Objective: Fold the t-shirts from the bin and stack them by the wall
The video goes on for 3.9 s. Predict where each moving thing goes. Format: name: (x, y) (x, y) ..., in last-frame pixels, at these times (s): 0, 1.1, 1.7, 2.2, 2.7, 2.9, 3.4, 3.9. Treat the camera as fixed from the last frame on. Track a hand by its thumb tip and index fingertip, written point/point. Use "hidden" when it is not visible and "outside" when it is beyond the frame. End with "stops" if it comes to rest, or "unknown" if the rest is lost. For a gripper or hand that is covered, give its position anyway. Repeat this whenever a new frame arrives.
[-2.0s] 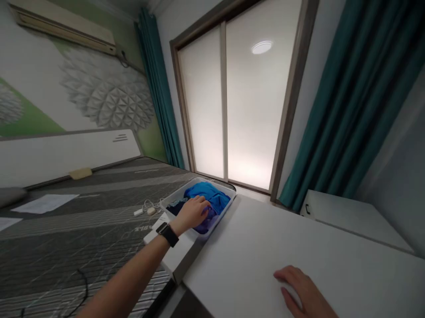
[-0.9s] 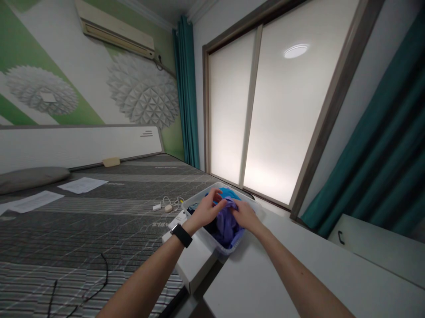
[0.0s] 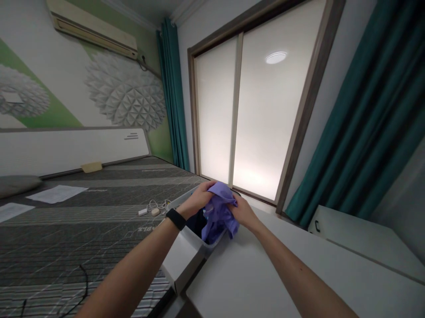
purple t-shirt with neon print: (219, 210) (249, 202) (325, 274) (316, 283) (322, 278) (328, 275) (307, 227) (307, 274)
left hand: (218, 190)/(223, 188) (247, 212)/(243, 189) (299, 232)/(312, 231) (267, 242)/(276, 229) (298, 286)/(305, 288) (298, 242)/(301, 251) (291, 174)/(281, 186) (323, 300)/(317, 306)
right hand: (225, 203)/(221, 197) (257, 185)/(254, 184) (357, 260)/(344, 251) (402, 303)/(398, 282) outside outside (367, 231)/(349, 228) (388, 311)/(381, 308)

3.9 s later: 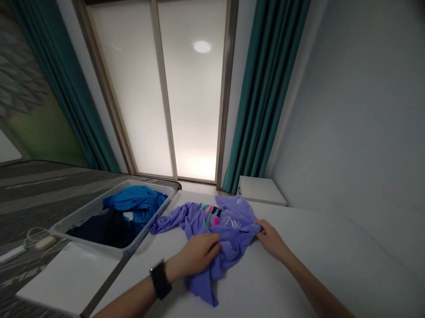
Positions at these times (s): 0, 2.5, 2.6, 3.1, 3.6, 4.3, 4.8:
purple t-shirt with neon print: (216, 231) (217, 225) (220, 228) (231, 245) (233, 246) (253, 247) (249, 244)
left hand: (220, 245)/(219, 251) (191, 226)/(187, 233) (205, 250)/(201, 260) (207, 226)/(212, 215) (196, 227)/(197, 229) (204, 229)/(205, 226) (196, 210)/(195, 216)
right hand: (255, 230)/(253, 230) (253, 226)/(254, 230) (262, 225)/(262, 229) (288, 226)/(279, 228) (279, 226)/(270, 215) (278, 265)/(273, 243) (254, 245)/(248, 230)

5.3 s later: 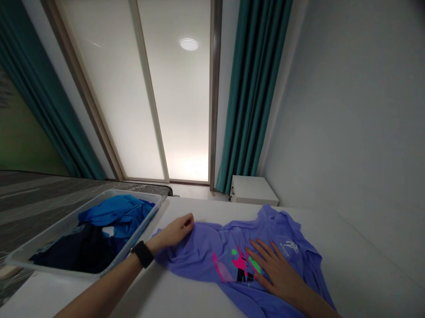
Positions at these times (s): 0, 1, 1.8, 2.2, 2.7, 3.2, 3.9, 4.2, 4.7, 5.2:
purple t-shirt with neon print: (244, 261) (240, 250) (239, 242) (238, 236) (234, 242) (225, 248) (226, 243) (225, 241) (225, 244) (225, 245)
left hand: (194, 224)/(191, 229) (181, 209)/(179, 211) (163, 216)/(166, 207) (194, 238)/(201, 234) (195, 247)/(204, 238) (167, 264)/(180, 260) (225, 293)/(241, 271) (214, 292)/(234, 261) outside (232, 270)/(220, 291)
right hand: (255, 275)/(245, 252) (246, 229)/(241, 219) (252, 260)/(245, 241) (248, 256)/(241, 241) (253, 270)/(245, 252) (269, 275)/(258, 261) (268, 282)/(258, 256) (260, 289)/(248, 256) (269, 297)/(255, 265) outside/(249, 305)

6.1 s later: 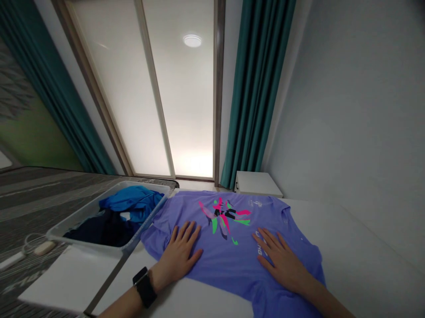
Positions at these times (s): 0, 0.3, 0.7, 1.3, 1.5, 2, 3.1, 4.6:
purple t-shirt with neon print: (227, 235) (233, 240) (231, 238) (235, 233) stops
left hand: (201, 251)/(202, 229) (195, 234)/(198, 219) (192, 226)/(194, 213) (188, 249)/(196, 237) (163, 246)/(170, 247) (155, 247)/(159, 248) (158, 244)/(162, 237) (146, 249)/(151, 249)
right hand: (258, 255)/(252, 236) (280, 268)/(269, 244) (249, 247)/(243, 230) (247, 261)/(239, 240) (260, 261)/(257, 262) (275, 282)/(277, 285) (224, 271)/(217, 270) (249, 279)/(244, 276)

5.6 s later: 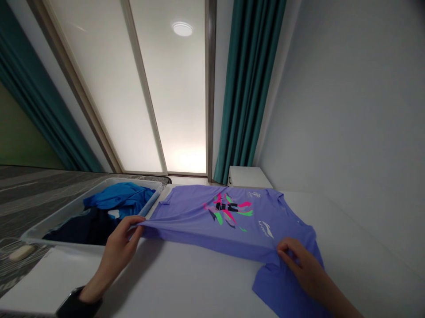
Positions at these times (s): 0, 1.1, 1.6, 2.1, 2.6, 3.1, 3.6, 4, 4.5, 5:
purple t-shirt with neon print: (231, 221) (224, 208) (225, 219) (223, 222) (222, 222) (221, 221) (223, 231) (223, 236) (219, 238) (224, 242)
left hand: (144, 225)/(144, 222) (150, 187)/(150, 186) (136, 255)/(140, 253) (134, 261)/(142, 251) (171, 271)/(178, 245) (186, 232)/(187, 216) (182, 249)/(182, 228) (175, 255)/(175, 233) (177, 221)/(177, 207) (175, 216)/(174, 204)
right hand: (279, 250)/(280, 257) (286, 209)/(280, 208) (288, 264)/(280, 258) (272, 272)/(269, 272) (246, 276)/(246, 278) (211, 240)/(211, 223) (211, 262)/(211, 238) (211, 272)/(211, 246) (222, 224)/(221, 210) (234, 231)/(233, 218)

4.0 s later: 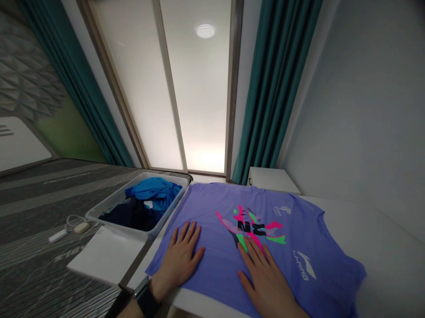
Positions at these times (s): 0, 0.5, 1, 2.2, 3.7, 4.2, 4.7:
purple t-shirt with neon print: (250, 238) (244, 239) (249, 243) (253, 237) (251, 226) (250, 223) (251, 222)
left hand: (201, 248)/(200, 228) (203, 216)/(202, 203) (200, 212)/(199, 201) (197, 184)/(198, 179) (197, 201)/(199, 193) (193, 197)/(196, 192) (195, 177)/(203, 181)
right hand: (238, 272)/(237, 245) (247, 224)/(246, 210) (260, 234)/(258, 221) (259, 206)/(260, 198) (205, 186)/(205, 187) (202, 188)/(199, 190) (206, 197)/(200, 195)

